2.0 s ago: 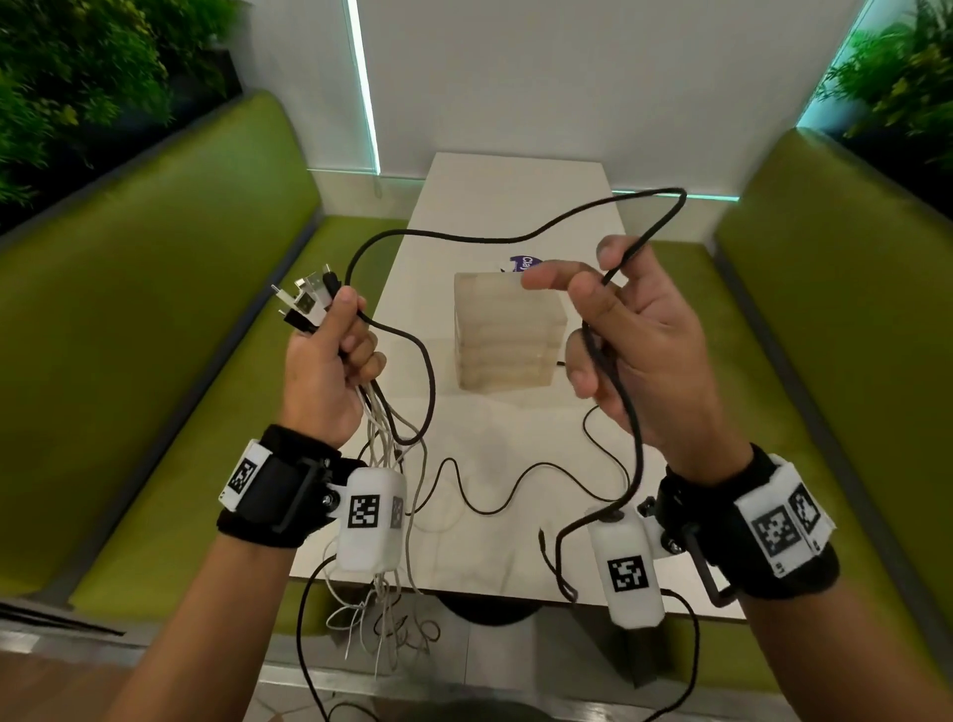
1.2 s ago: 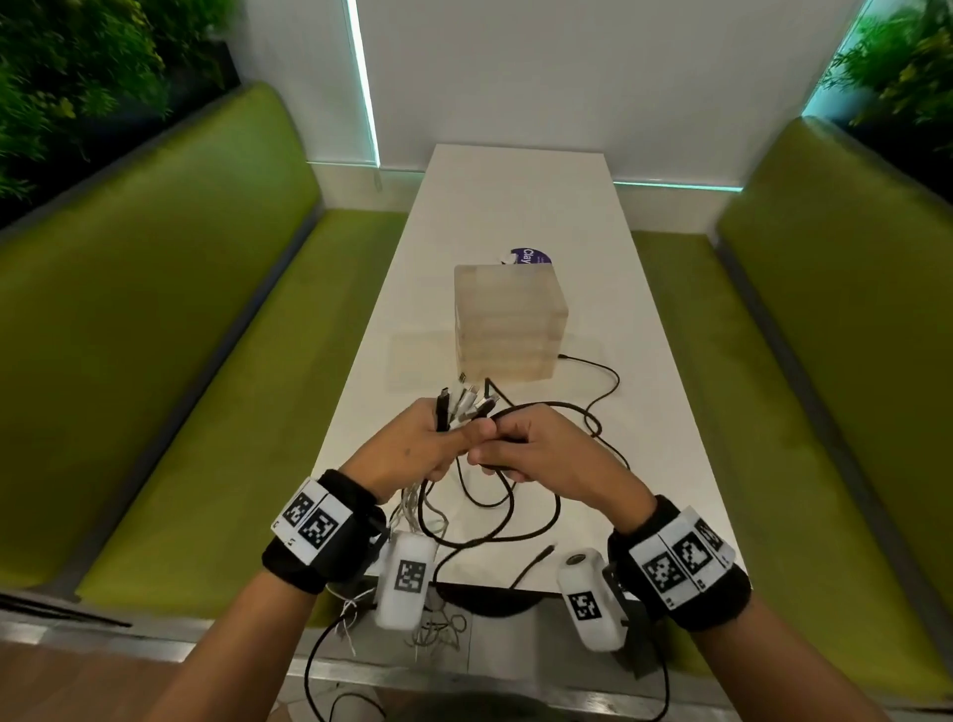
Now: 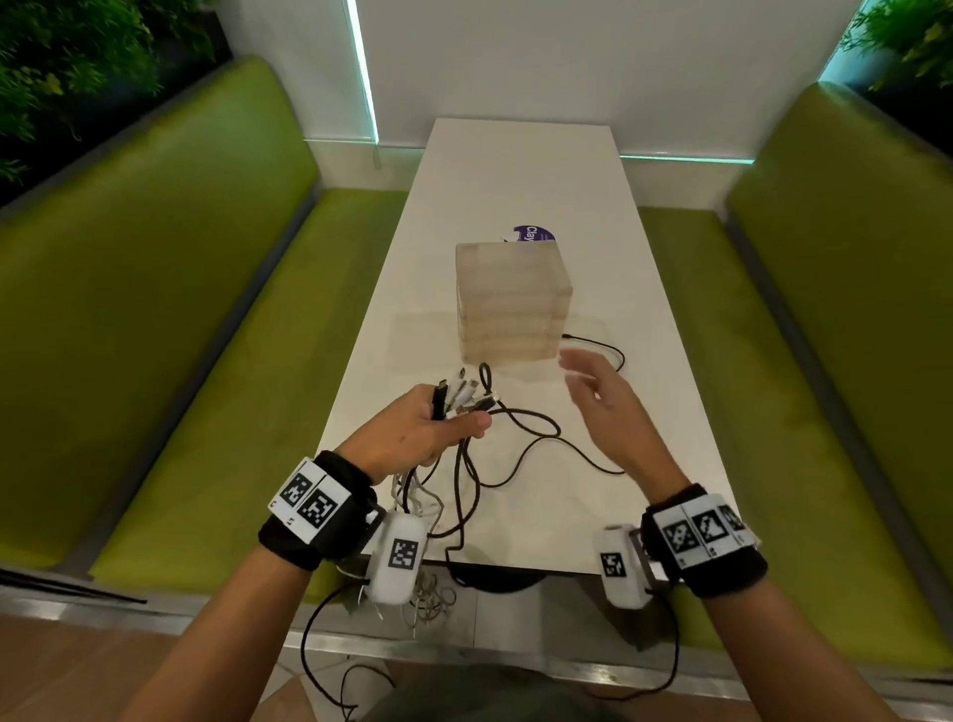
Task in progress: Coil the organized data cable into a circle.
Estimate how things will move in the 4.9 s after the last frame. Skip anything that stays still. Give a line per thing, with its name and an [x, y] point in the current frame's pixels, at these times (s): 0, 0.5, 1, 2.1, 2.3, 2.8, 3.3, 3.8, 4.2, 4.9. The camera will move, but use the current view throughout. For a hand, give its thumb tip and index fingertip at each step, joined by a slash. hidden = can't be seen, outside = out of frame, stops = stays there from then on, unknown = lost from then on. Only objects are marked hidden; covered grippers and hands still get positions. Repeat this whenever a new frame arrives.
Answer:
bundle of black and white data cables: [451, 439] [404, 421] [377, 402] [380, 381] [339, 364] [271, 344] [441, 437] [383, 399] [370, 388] [436, 410]
left hand: [488, 414]/[476, 437] [444, 369]/[440, 397] [387, 332]/[395, 363] [373, 309]/[390, 323] [314, 298]/[334, 305] [204, 266]/[224, 273] [466, 393]/[479, 407] [406, 344]/[407, 365] [380, 317]/[386, 338] [470, 355]/[467, 381]
right hand: [568, 388]/[557, 366] [507, 562]/[522, 556] [471, 459]/[450, 442] [463, 453]/[472, 483] [507, 470]/[522, 499] [561, 554]/[565, 576] [506, 411]/[491, 430] [466, 518]/[465, 535] [474, 563]/[456, 566] [513, 401]/[506, 364]

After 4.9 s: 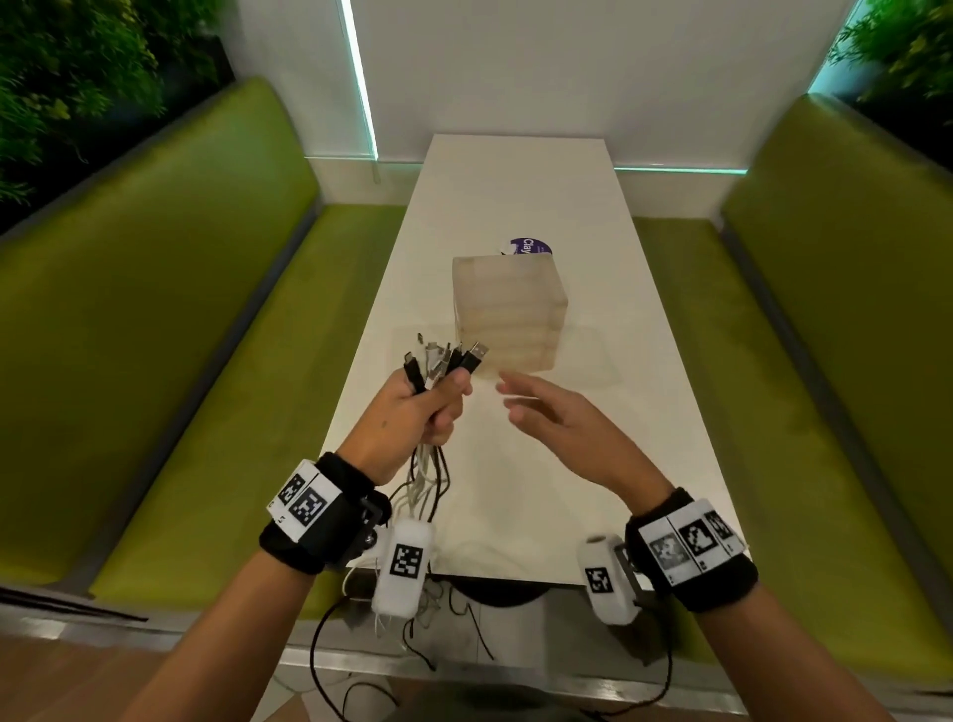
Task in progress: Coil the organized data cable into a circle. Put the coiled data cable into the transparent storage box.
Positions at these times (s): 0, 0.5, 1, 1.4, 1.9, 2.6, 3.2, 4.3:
bundle of black and white data cables: [432, 424] [509, 313] [519, 282] [536, 253] [486, 322] [509, 260] [511, 288] [529, 298]
left hand: [465, 369]/[462, 395] [449, 192]/[566, 248] [468, 145]/[569, 206] [533, 234]/[554, 278] [541, 265]/[523, 307] [528, 258]/[534, 276] [489, 215]/[519, 218] [509, 177]/[542, 219]
right hand: [509, 414]/[502, 377] [498, 281]/[498, 268] [523, 238]/[521, 211] [533, 188]/[525, 183] [539, 300]/[536, 292] [564, 213]/[578, 233] [481, 307]/[504, 337] [507, 294]/[515, 330]

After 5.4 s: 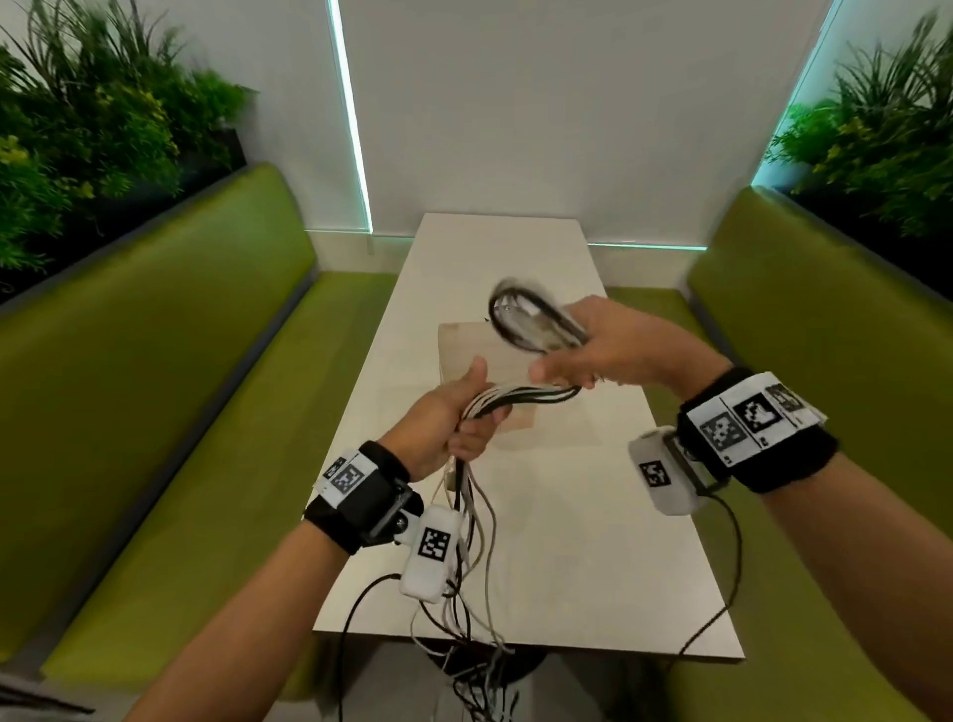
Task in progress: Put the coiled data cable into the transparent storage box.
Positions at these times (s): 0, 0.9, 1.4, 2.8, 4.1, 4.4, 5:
bundle of black and white data cables: [524, 365] [508, 437] [522, 404] [495, 379] [547, 327] [567, 309] [521, 412]
left hand: [490, 358]/[499, 416] [538, 435]/[523, 463] [500, 378]/[549, 435] [529, 339]/[505, 310] [531, 395]/[529, 428] [516, 406]/[520, 443] [440, 344]/[538, 431]
right hand: [526, 365]/[543, 365] [525, 454]/[532, 452] [554, 410]/[558, 409] [473, 412]/[464, 392] [517, 319]/[517, 337] [537, 292]/[536, 313] [536, 439]/[545, 430]

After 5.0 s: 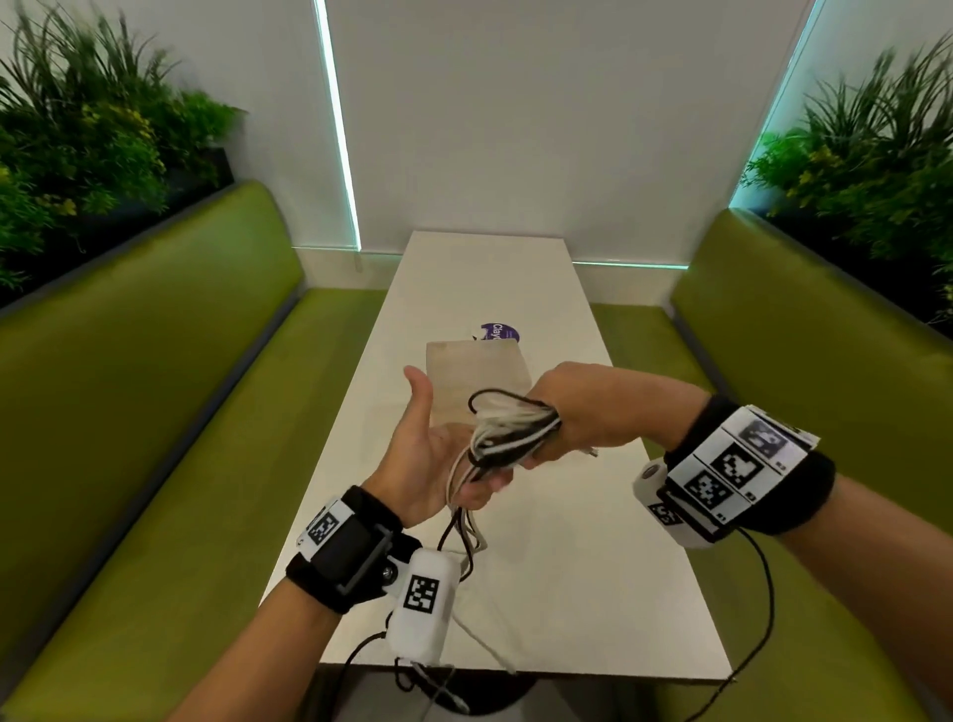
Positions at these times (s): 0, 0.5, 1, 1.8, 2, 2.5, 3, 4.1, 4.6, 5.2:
bundle of black and white data cables: [509, 435] [514, 485] [518, 460] [530, 325] [519, 331] [464, 395] [472, 408] [536, 373] [568, 342] [548, 375]
left hand: [428, 367]/[526, 453] [474, 389]/[512, 425] [541, 491]/[539, 490] [498, 402]/[513, 409] [453, 370]/[474, 363] [443, 367]/[466, 346] [504, 385]/[498, 354] [522, 453]/[522, 442] [477, 420]/[475, 441] [487, 389]/[477, 419]
right hand: [524, 461]/[533, 453] [542, 463]/[527, 459] [543, 502]/[541, 468] [545, 357]/[558, 346] [516, 368]/[531, 363] [438, 448]/[462, 420] [452, 450]/[440, 411] [494, 385]/[491, 388] [527, 358]/[530, 366] [523, 401]/[531, 401]

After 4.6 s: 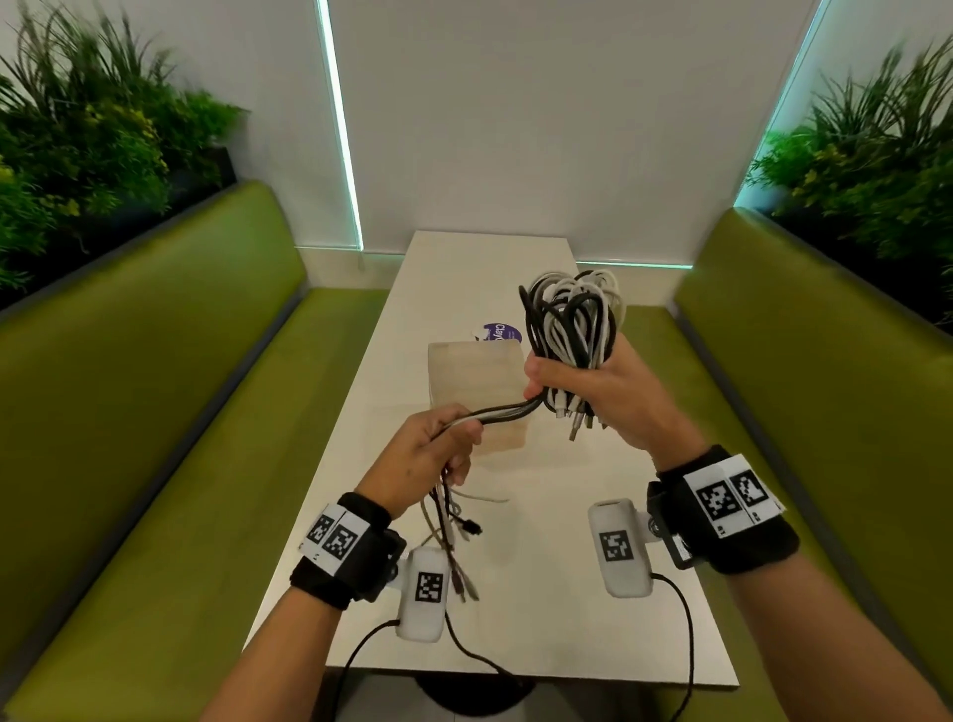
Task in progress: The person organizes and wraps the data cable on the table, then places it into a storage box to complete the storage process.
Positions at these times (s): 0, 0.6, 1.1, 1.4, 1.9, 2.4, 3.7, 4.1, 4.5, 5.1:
bundle of black and white data cables: [570, 345] [550, 378] [548, 395] [519, 409] [540, 382] [543, 368] [504, 405] [503, 425] [489, 422] [547, 382]
left hand: [478, 424]/[476, 445] [488, 392]/[479, 422] [523, 395]/[520, 404] [544, 407]/[518, 353] [506, 414]/[508, 400] [482, 424]/[487, 389] [449, 376]/[467, 379] [449, 372]/[479, 357] [513, 398]/[488, 380] [543, 486]/[539, 447]
right hand: [529, 362]/[532, 370] [524, 404]/[533, 404] [514, 429]/[512, 414] [512, 444]/[505, 434] [536, 418]/[542, 421] [538, 400]/[549, 404] [486, 424]/[494, 430] [466, 461]/[471, 433] [475, 470]/[468, 439] [511, 401]/[519, 404]

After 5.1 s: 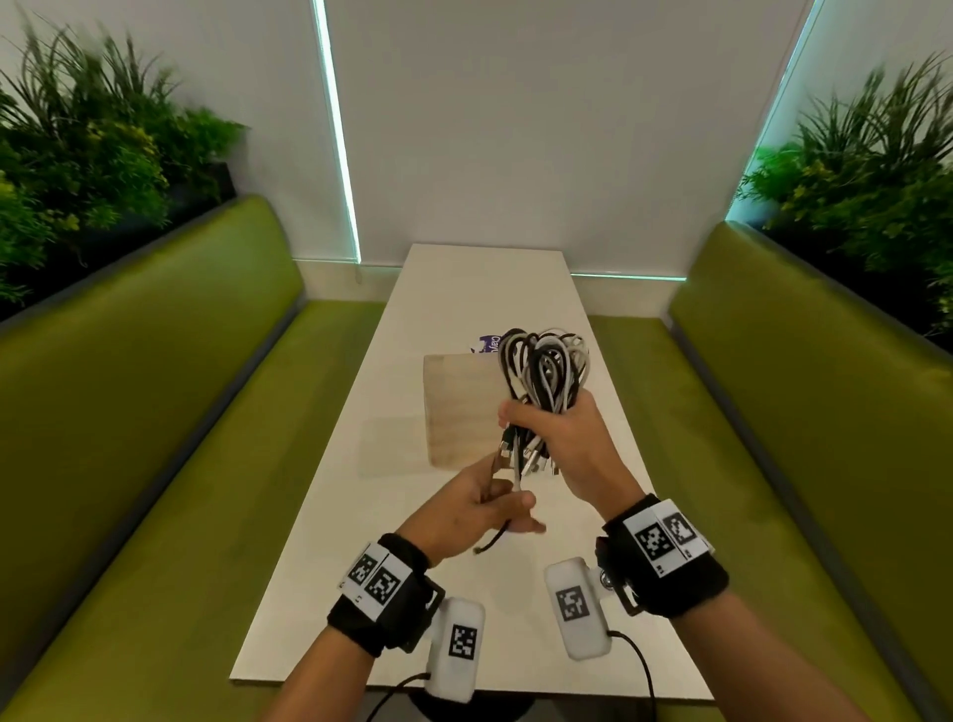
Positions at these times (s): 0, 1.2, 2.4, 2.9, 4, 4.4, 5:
bundle of black and white data cables: [539, 395] [507, 418] [371, 443] [391, 471] [428, 488] stops
transparent storage box with drawers: [474, 409] [474, 409] [473, 401] [482, 450] [493, 472] stops
left hand: [536, 499]/[532, 460] [465, 382]/[495, 373] [391, 425]/[367, 414] [416, 449]/[393, 440] [458, 474]/[419, 460] stops
right hand: [504, 414]/[512, 417] [470, 448]/[474, 417] [428, 414]/[435, 386] [516, 477]/[500, 456] [494, 577]/[488, 545] [492, 581]/[485, 554] [500, 639]/[491, 629]

